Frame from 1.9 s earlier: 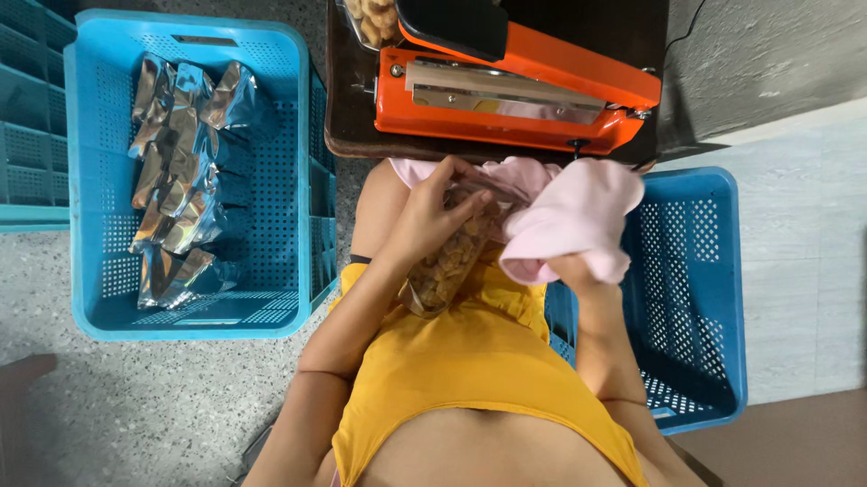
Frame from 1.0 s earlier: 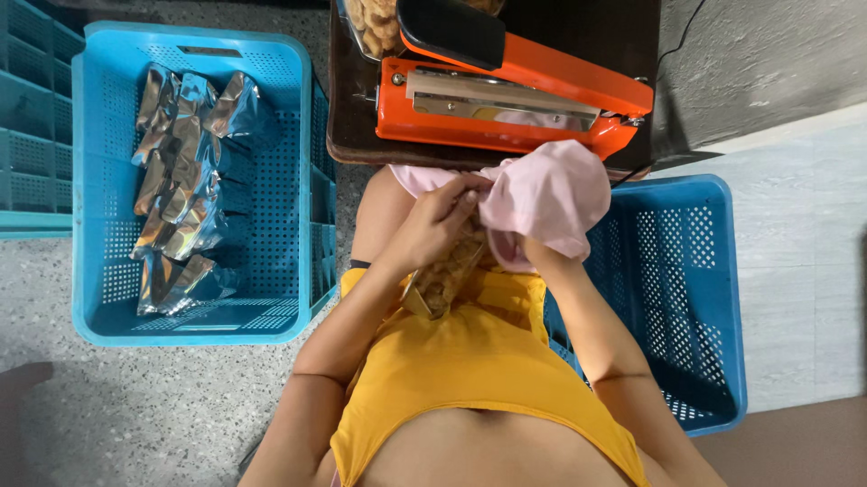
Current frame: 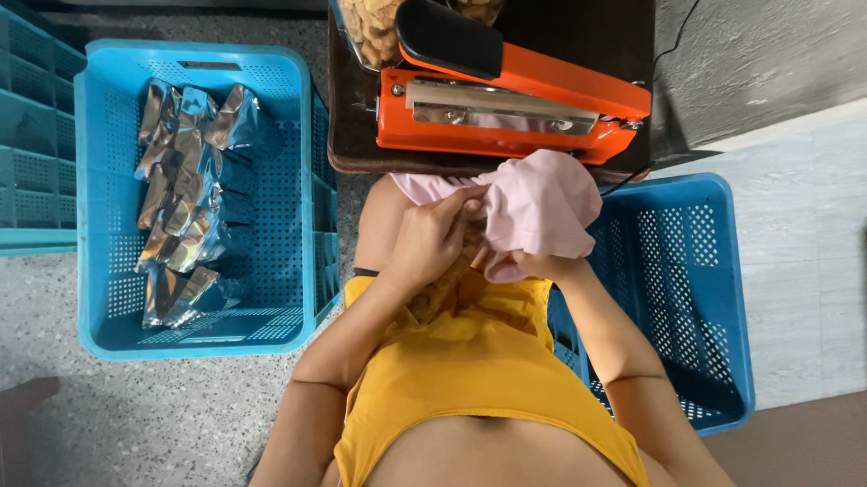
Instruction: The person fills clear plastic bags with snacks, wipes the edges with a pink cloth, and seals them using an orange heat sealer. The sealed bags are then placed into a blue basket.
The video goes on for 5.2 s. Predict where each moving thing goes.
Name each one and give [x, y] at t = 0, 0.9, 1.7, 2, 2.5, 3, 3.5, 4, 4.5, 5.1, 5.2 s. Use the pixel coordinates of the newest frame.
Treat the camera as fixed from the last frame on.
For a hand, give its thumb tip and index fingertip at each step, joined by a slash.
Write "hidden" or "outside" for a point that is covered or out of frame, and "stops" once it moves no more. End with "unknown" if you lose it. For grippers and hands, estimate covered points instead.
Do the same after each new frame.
pink cloth: [538, 210] [525, 210] [538, 199] [501, 215] [507, 201] [532, 249] [508, 245] [501, 228] [531, 236] [541, 271] [490, 278]
clear foil-backed snack bag: [444, 273] [439, 275] [442, 264] [431, 282] [438, 282] [450, 254] [452, 177] [419, 196] [470, 214] [465, 171] [433, 200]
left hand: [468, 206]/[479, 187] [457, 205]/[472, 193] [437, 205]/[451, 180] [444, 223]/[446, 207] [450, 231]/[445, 201] [397, 162]/[408, 157] [465, 224]/[444, 162] [441, 268]/[446, 230] [497, 288]/[487, 223] [390, 208]/[379, 152] [367, 223]/[414, 148]
right hand: [491, 221]/[496, 184] [482, 221]/[487, 189] [492, 212]/[510, 163] [476, 241]/[474, 191] [478, 220]/[481, 208] [476, 256]/[475, 223] [447, 282]/[450, 249] [433, 262]/[444, 229] [467, 273]/[476, 238] [474, 295]/[481, 256] [436, 308]/[436, 271]

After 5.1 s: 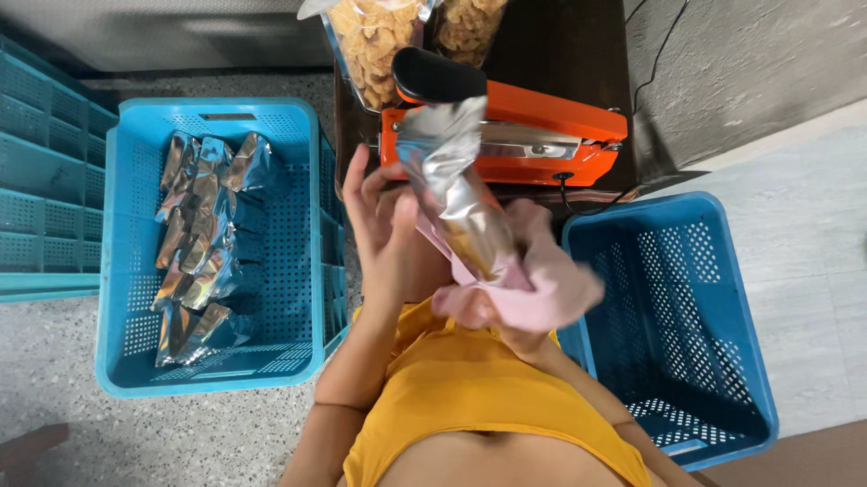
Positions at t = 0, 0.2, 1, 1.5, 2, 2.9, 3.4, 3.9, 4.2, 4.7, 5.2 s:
pink cloth: [531, 277] [485, 288] [503, 257] [509, 252] [509, 252] [457, 250] [389, 252] [434, 266] [461, 264] [547, 269] [547, 233]
clear foil-backed snack bag: [455, 189] [426, 214] [436, 225] [585, 110] outside [426, 28] [426, 28] [426, 28] [426, 28] hidden hidden
clear foil-backed snack bag: [211, 277] [211, 277] [211, 277] [211, 277] [211, 277] [211, 277] [211, 277] [199, 278] [205, 248] [276, 272] [459, 239]
left hand: [388, 225]/[380, 178] [366, 234]/[408, 171] [394, 228]/[414, 174] [566, 127]/[577, 33] outside [217, 155]/[221, 151] [226, 230]/[187, 231] [217, 249]/[200, 243] [219, 250]/[207, 255] [261, 252]/[275, 257] [466, 210]/[453, 197]
right hand: [472, 306]/[476, 269] [437, 322]/[436, 285] [466, 321]/[463, 284] [569, 163]/[601, 76] [520, 33]/outside [487, 271]/[517, 261] [495, 217]/[461, 205] [483, 287]/[479, 263] [503, 276]/[500, 253] [545, 261]/[542, 238] [594, 249]/[588, 222]

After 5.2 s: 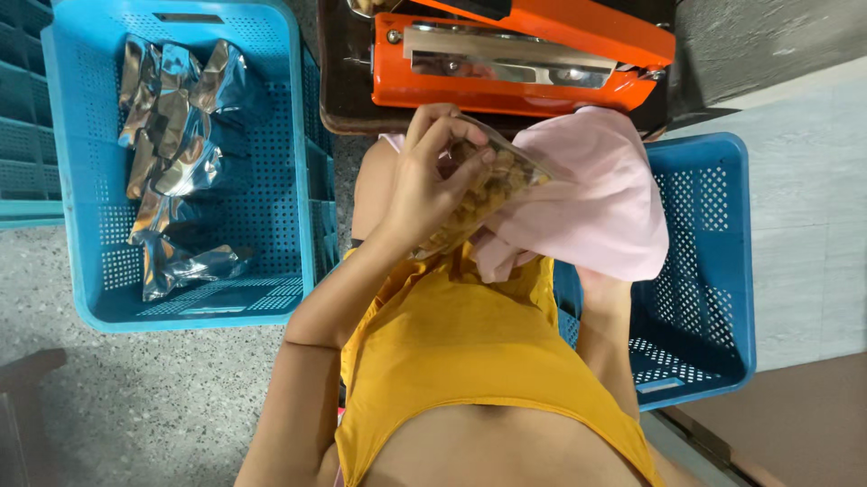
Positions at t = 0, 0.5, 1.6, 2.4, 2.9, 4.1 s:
pink cloth: [589, 196] [573, 185] [550, 195] [560, 179] [559, 177] [545, 190]
clear foil-backed snack bag: [477, 192] [472, 187] [450, 211] [464, 216] [467, 218] [467, 203]
left hand: [486, 156]/[473, 140] [485, 136]/[475, 117] [506, 154]/[500, 110] [512, 145]/[522, 136] [520, 146]/[525, 136] [473, 139]/[489, 120]
right hand: [629, 209]/[623, 175] [622, 196]/[630, 196] [486, 220]/[518, 166] [522, 173]/[526, 156] [532, 178]/[534, 153] [521, 182]/[525, 162]

